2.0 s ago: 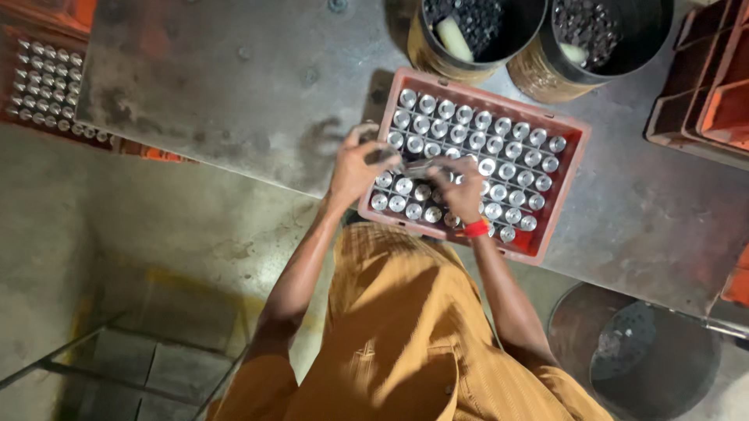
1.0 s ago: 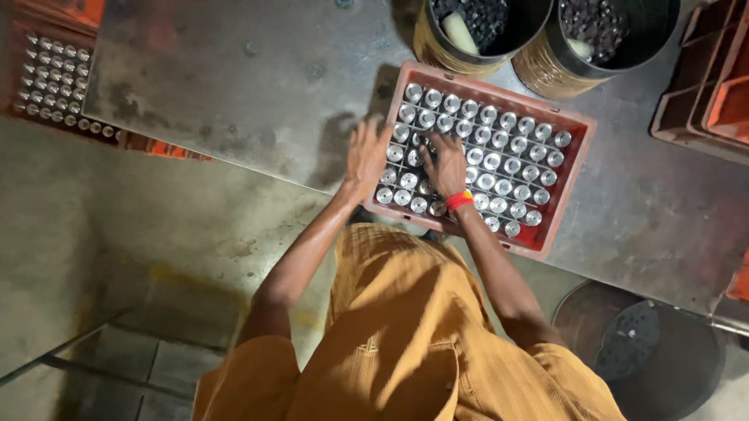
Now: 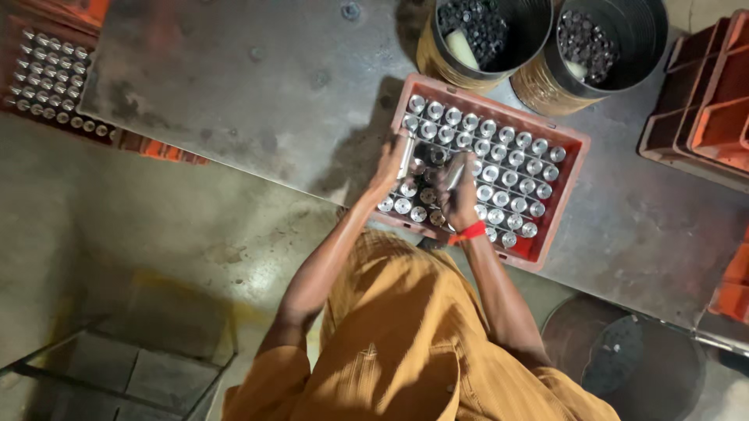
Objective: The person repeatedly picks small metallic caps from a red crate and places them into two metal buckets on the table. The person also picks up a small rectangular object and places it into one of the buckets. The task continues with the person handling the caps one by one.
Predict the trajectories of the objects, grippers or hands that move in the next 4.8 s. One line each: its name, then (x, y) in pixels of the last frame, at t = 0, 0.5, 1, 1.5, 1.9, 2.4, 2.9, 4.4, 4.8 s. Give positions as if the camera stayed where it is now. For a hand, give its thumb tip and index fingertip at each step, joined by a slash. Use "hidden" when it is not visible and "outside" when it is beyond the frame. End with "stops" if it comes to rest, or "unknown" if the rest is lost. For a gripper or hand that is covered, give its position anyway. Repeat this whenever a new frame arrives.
shiny metal cylinder: (454, 177) (423, 144) hidden hidden hidden hidden hidden hidden hidden
shiny metal cylinder: hidden (428, 127) (455, 132) (432, 128) hidden hidden hidden hidden hidden
shiny metal cylinder: (417, 104) (417, 104) (417, 104) (417, 104) (407, 103) (395, 101) (407, 99) hidden (410, 99)
left hand: (406, 130)/(405, 137) (403, 132)/(414, 116) (416, 104)/(405, 97) (406, 141)/(426, 116) (415, 84)/(404, 70) (400, 78)/(399, 73) (414, 111)/(422, 97) (453, 137)/(438, 118) (432, 115)/(430, 113)
right hand: (439, 163)/(446, 151) (433, 137)/(436, 129) (478, 119)/(475, 110) (436, 146)/(433, 118) (422, 103)/(424, 83) (458, 92)/(458, 89) (437, 125)/(446, 107) (447, 134)/(457, 126) (487, 135)/(473, 132)

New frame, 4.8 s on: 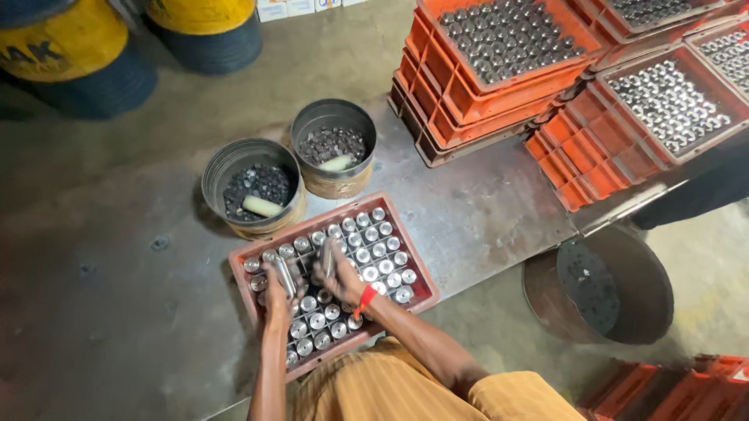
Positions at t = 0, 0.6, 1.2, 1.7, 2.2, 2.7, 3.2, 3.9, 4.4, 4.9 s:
shiny metal cylinder: hidden hidden (293, 314) (291, 295) hidden hidden hidden hidden hidden hidden
shiny metal cylinder: hidden hidden (330, 276) (313, 284) hidden hidden hidden hidden hidden hidden
left hand: (280, 259)/(280, 257) (305, 283)/(285, 282) (252, 288)/(288, 286) (305, 306)/(290, 285) (307, 308)/(287, 302) (268, 295)/(267, 292) (305, 315)/(300, 302) (318, 325)/(305, 316) (313, 277)/(306, 271) (330, 229)/(312, 227)
right hand: (325, 240)/(317, 245) (309, 282)/(303, 272) (321, 269)/(315, 273) (315, 292)/(313, 274) (317, 300)/(313, 289) (339, 267)/(330, 263) (323, 309)/(314, 295) (323, 318)/(326, 311) (344, 252)/(343, 242) (321, 232)/(323, 220)

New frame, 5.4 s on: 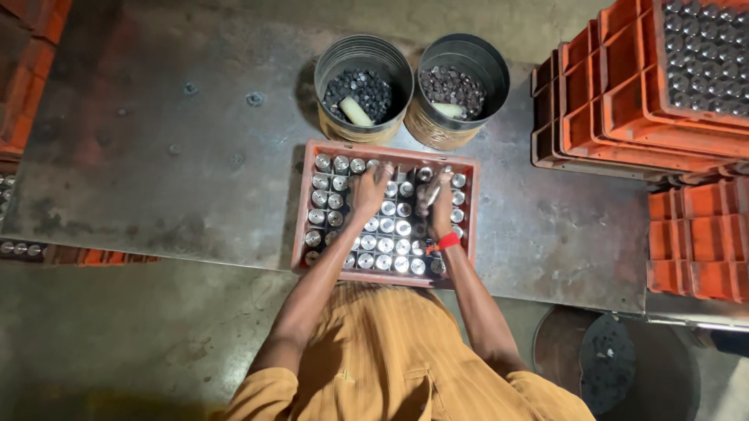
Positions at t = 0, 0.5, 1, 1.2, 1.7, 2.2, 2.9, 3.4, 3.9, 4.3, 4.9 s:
shiny metal cylinder: (435, 187) (408, 172) hidden hidden hidden hidden hidden hidden hidden hidden hidden
shiny metal cylinder: hidden hidden (395, 183) (381, 203) (390, 190) hidden hidden hidden hidden hidden hidden
shiny metal cylinder: hidden hidden (432, 190) (442, 202) (407, 192) hidden hidden hidden hidden hidden hidden
shiny metal cylinder: hidden hidden hidden hidden hidden (445, 209) (406, 207) hidden hidden hidden hidden
shiny metal cylinder: hidden hidden hidden hidden hidden hidden hidden hidden hidden (440, 174) (461, 193)
left hand: (394, 165)/(389, 169) (395, 188)/(384, 175) (399, 170)/(391, 165) (393, 187)/(390, 189) (388, 208)/(388, 196) (375, 188)/(368, 184) (396, 228)/(382, 215) (397, 204)/(394, 201) (386, 225)/(390, 215) (431, 173)/(418, 155) (421, 167)/(417, 173)
right hand: (436, 164)/(430, 164) (403, 187)/(410, 180) (441, 179)/(450, 172) (428, 194)/(431, 187) (410, 209)/(411, 200) (472, 200)/(458, 191) (398, 228)/(406, 219) (442, 210)/(435, 201) (424, 222)/(424, 211) (429, 169)/(437, 159) (460, 174)/(456, 177)

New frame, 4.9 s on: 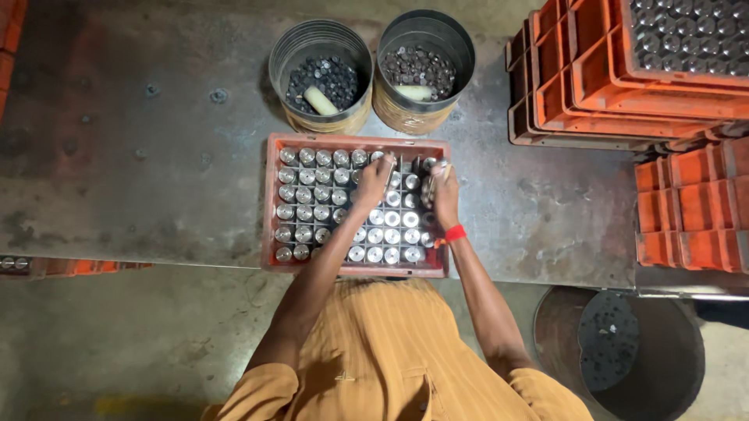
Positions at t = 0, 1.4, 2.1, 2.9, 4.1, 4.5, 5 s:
shiny metal cylinder: (438, 178) (414, 162) hidden hidden hidden hidden hidden
shiny metal cylinder: hidden hidden (451, 199) (413, 196) hidden hidden hidden
shiny metal cylinder: hidden hidden hidden hidden hidden (455, 233) (431, 221)
left hand: (394, 154)/(393, 160) (394, 191)/(403, 174) (392, 176)/(389, 188) (407, 221)/(394, 212) (439, 203)/(429, 191) (416, 161)/(418, 169) (423, 189)/(430, 182)
right hand: (435, 158)/(432, 162) (419, 193)/(420, 174) (467, 186)/(448, 183) (409, 224)/(417, 219) (421, 220)/(431, 204) (471, 217)/(455, 214) (432, 222)/(435, 210)

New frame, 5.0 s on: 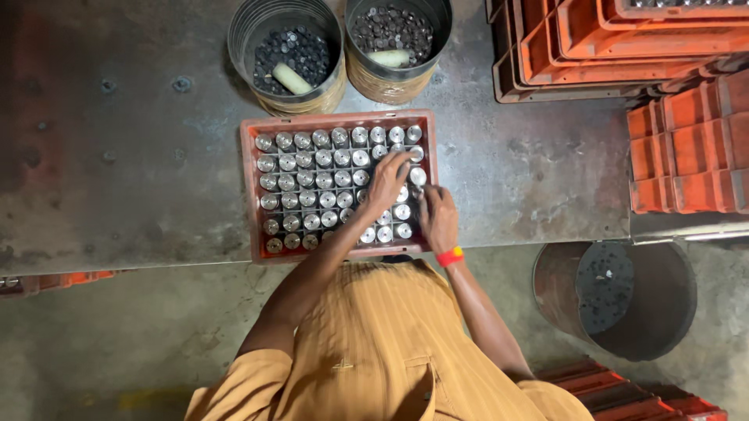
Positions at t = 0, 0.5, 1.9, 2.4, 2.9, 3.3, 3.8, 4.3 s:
handful of small dark caps: hidden hidden hidden hidden hidden hidden (398, 40) (419, 29)
left hand: (411, 161)/(416, 153) (423, 128)/(415, 124) (294, 177)/(290, 166) (289, 190)/(271, 186) (276, 195)/(252, 191) (266, 204)/(241, 205) (262, 208)/(241, 208) (263, 202)/(245, 199)
right hand: (422, 195)/(425, 182) (408, 143)/(416, 127) (423, 160)/(435, 135) (361, 182)/(372, 156) (392, 59)/(418, 21) (367, 52)/(375, 25) (371, 30)/(365, 33) outside

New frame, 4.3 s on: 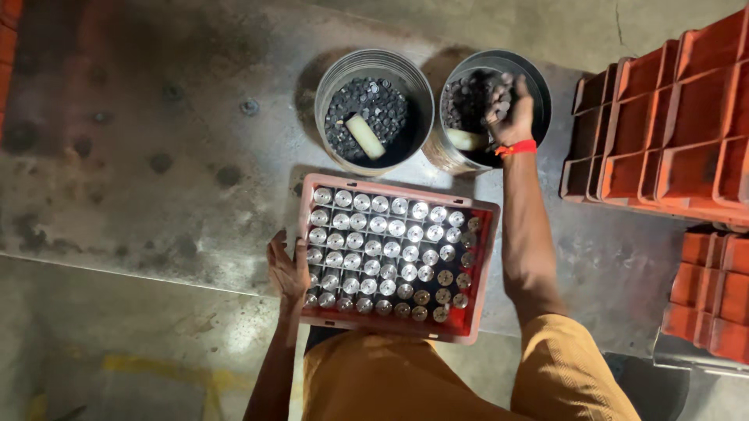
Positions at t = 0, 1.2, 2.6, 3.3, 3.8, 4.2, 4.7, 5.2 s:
handful of small dark caps: (501, 103) (322, 286) (301, 294) (304, 283) (321, 276) (307, 279) (311, 267) (311, 269)
left hand: (302, 240)/(284, 230) (318, 265)/(330, 268) (292, 276)/(305, 274) (299, 268)/(308, 267) (319, 260)/(328, 264) (301, 261)/(310, 259) (303, 250)/(315, 247) (293, 246)/(314, 258)
right hand: (521, 67)/(507, 73) (342, 264)/(340, 258) (326, 270)/(333, 264) (340, 238)/(344, 234) (327, 266)/(329, 258) (335, 213)/(344, 209) (341, 225)/(345, 215) (340, 217)/(343, 211)

